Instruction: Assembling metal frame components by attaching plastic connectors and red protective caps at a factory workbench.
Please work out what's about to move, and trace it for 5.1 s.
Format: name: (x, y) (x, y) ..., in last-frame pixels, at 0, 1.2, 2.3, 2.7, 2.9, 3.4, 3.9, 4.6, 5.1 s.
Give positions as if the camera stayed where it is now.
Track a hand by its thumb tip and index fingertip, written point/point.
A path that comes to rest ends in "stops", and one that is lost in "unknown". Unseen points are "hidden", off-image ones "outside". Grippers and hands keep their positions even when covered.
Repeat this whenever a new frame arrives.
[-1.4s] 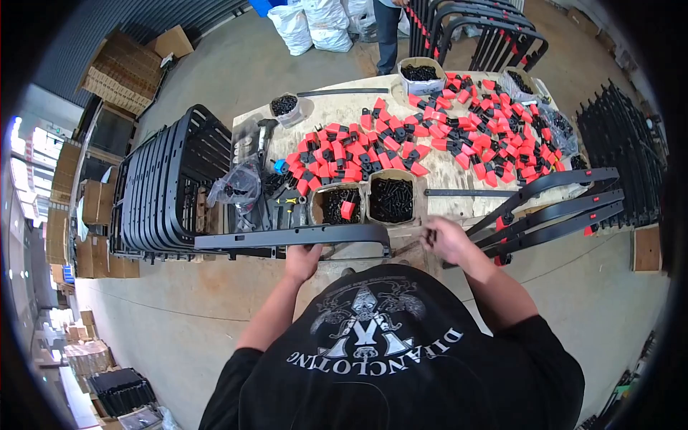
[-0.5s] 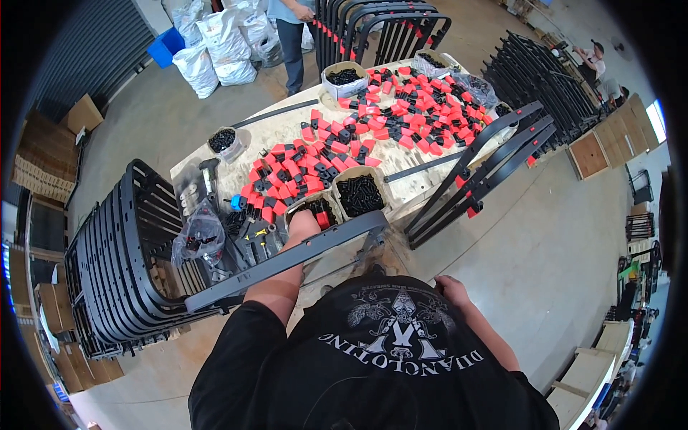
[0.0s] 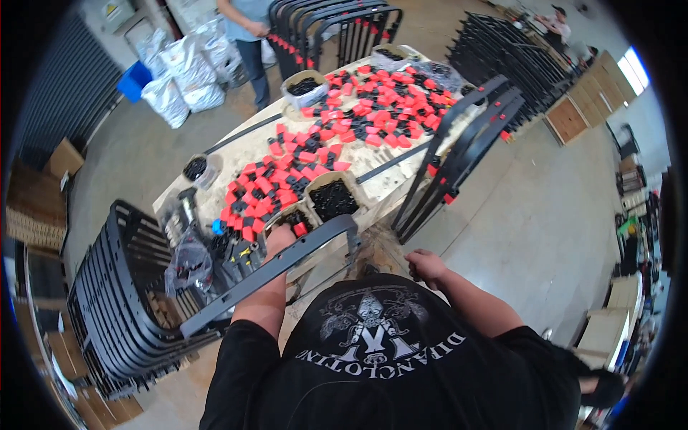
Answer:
red and black plastic connector: (300, 229) (300, 229) (300, 229) (300, 229) (300, 229) (300, 229) hidden hidden (360, 266)
handful of small black bolts and nuts: hidden hidden hidden hidden (348, 271) (398, 282) hidden hidden (387, 258)
left hand: (289, 235)/(285, 229) (287, 229)/(284, 227) (279, 232)/(274, 227) (330, 279)/(328, 273) (341, 276)/(340, 266) (258, 228)/(249, 227) (315, 220)/(309, 215) (301, 279)/(296, 275) (377, 268)/(368, 263)
right hand: (407, 255)/(409, 260) (415, 262)/(415, 267) (411, 252)/(413, 256) (362, 261)/(362, 268) (338, 258)/(338, 271) (391, 268)/(394, 276) (416, 291)/(415, 297) (380, 269)/(374, 266) (380, 235)/(368, 255)

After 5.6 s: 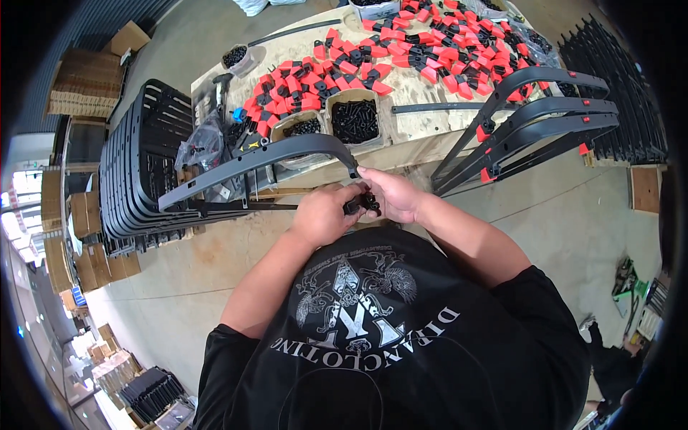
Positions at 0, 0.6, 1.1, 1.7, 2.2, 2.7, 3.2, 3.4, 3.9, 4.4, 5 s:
red and black plastic connector: (351, 205) (343, 203) (354, 207) (357, 198) (357, 192) (359, 192) (354, 176) stops
handful of small black bolts and nuts: (370, 202) (375, 202) (388, 198) (385, 190) (378, 185) (373, 193) (368, 201) (366, 203) hidden hidden hidden
left hand: (359, 213)/(362, 188) (357, 214)/(352, 202) (360, 195)/(362, 193) (356, 187)/(361, 184) (358, 186)/(363, 180) (358, 188)/(361, 183) (352, 202)/(348, 183) (360, 211)/(360, 193) (351, 191)/(347, 185) (340, 174)/(345, 182) (342, 170)/(340, 186)
right hand: (362, 169)/(348, 189) (362, 182)/(355, 194) (376, 183)/(376, 190) (372, 175)/(374, 181) (364, 169)/(367, 179) (361, 167)/(367, 182) (374, 159)/(351, 188) (367, 162)/(346, 189) (358, 182)/(355, 198) (358, 179)/(367, 176) (358, 179)/(368, 177)

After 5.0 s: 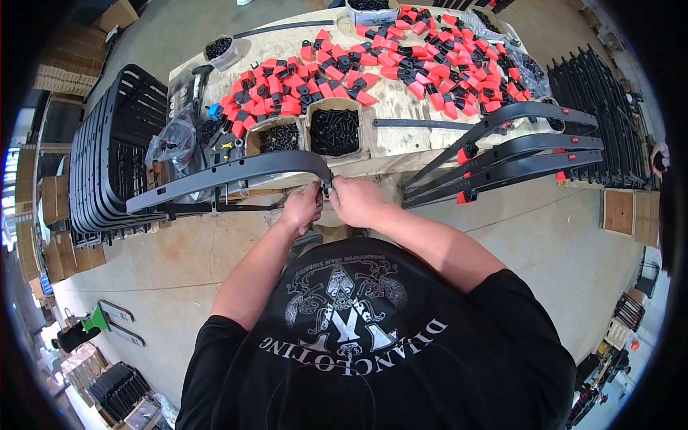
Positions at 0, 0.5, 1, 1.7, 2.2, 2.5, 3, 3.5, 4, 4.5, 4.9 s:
red and black plastic connector: hidden hidden hidden hidden hidden hidden (271, 218) (209, 236) (182, 242) (198, 223) (195, 218)
handful of small black bolts and nuts: hidden hidden hidden hidden hidden hidden hidden (205, 250) (177, 251) hidden hidden
left hand: (317, 181)/(314, 198) (306, 182)/(305, 180) (316, 183)/(321, 192) (301, 174)/(301, 174) (258, 120)/(247, 123) (254, 116)/(250, 122) (258, 220)/(274, 212) (202, 259)/(196, 241) (181, 257)/(176, 248) (169, 222)/(172, 222) (170, 217)/(174, 221)
right hand: (334, 193)/(343, 191) (334, 193)/(343, 190) (334, 192)/(341, 190) (336, 195)/(344, 195) (430, 264)/(437, 266) (423, 261)/(430, 262) (303, 215)/(303, 220) (206, 223)/(198, 237) (179, 231)/(174, 244) (191, 236)/(199, 231) (188, 230)/(192, 220)

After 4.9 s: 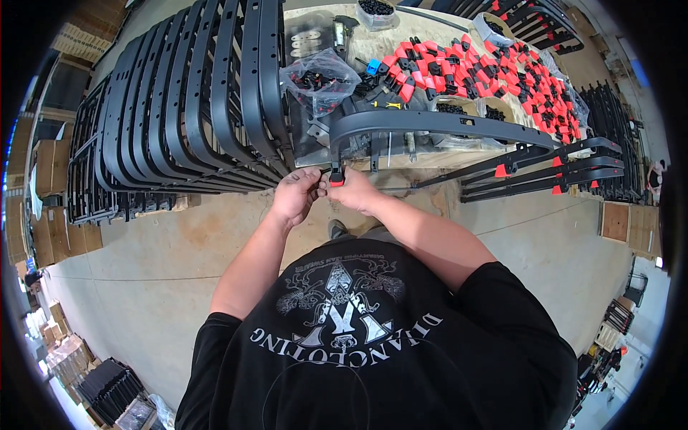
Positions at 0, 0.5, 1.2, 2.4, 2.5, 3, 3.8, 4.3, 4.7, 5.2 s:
left hand: (316, 169)/(322, 175) (328, 168)/(331, 172) (352, 210)/(353, 199) (330, 173)/(322, 179) stops
right hand: (325, 192)/(326, 181) (333, 190)/(334, 181) (366, 165)/(346, 177) (343, 172)/(343, 174) (343, 174)/(343, 176) (346, 173)/(343, 165) (344, 170)/(341, 163) (342, 164)/(342, 174) (343, 157)/(342, 168) (342, 159)/(342, 167)

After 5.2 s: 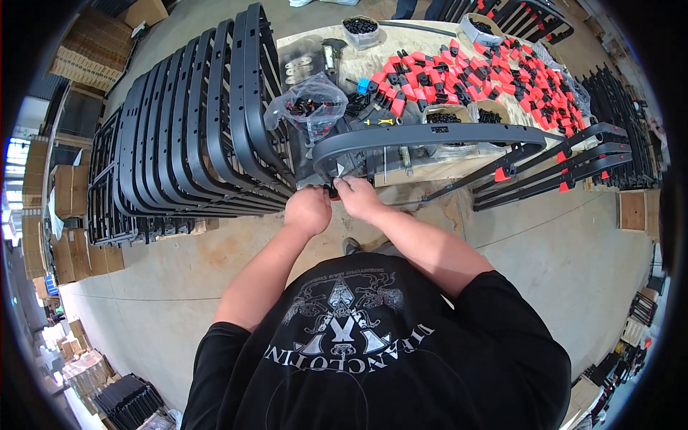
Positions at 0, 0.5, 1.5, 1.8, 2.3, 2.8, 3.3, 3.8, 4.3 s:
yellow and black T-handle hex key: (385, 121) (385, 121) (385, 121) (396, 122) (347, 201) (292, 201) (294, 196) (295, 195) (307, 195)
metal ratchet wrench: hidden hidden hidden hidden (372, 216) (407, 223) (403, 226) (388, 216) (345, 203)
left hand: (325, 193)/(320, 199) (325, 193)/(320, 200) (328, 192)/(322, 199) (326, 193)/(319, 199) (347, 205)/(342, 188) (302, 192)/(301, 191) (308, 186)/(303, 187) (313, 187)/(307, 181) (310, 186)/(311, 187)
right hand: (338, 179)/(340, 187) (336, 180)/(337, 183) (392, 140)/(398, 136) (387, 149)/(389, 148) (374, 224)/(379, 215) (398, 232)/(404, 225) (396, 236)/(400, 232) (383, 227)/(388, 221) (349, 205)/(355, 192)

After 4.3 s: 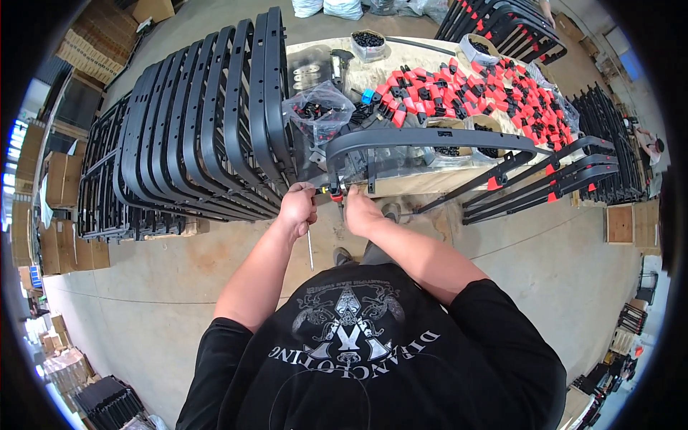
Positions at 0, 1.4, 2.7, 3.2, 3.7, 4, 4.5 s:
metal ratchet wrench: (345, 206) (340, 224) (340, 215) (350, 199) (341, 220) stops
right hand: (350, 208)/(355, 196) (336, 206)/(337, 208) (333, 207)/(334, 215) (335, 214)/(343, 216) (335, 218)/(337, 222) (334, 220)/(337, 221) (330, 221)/(335, 222)

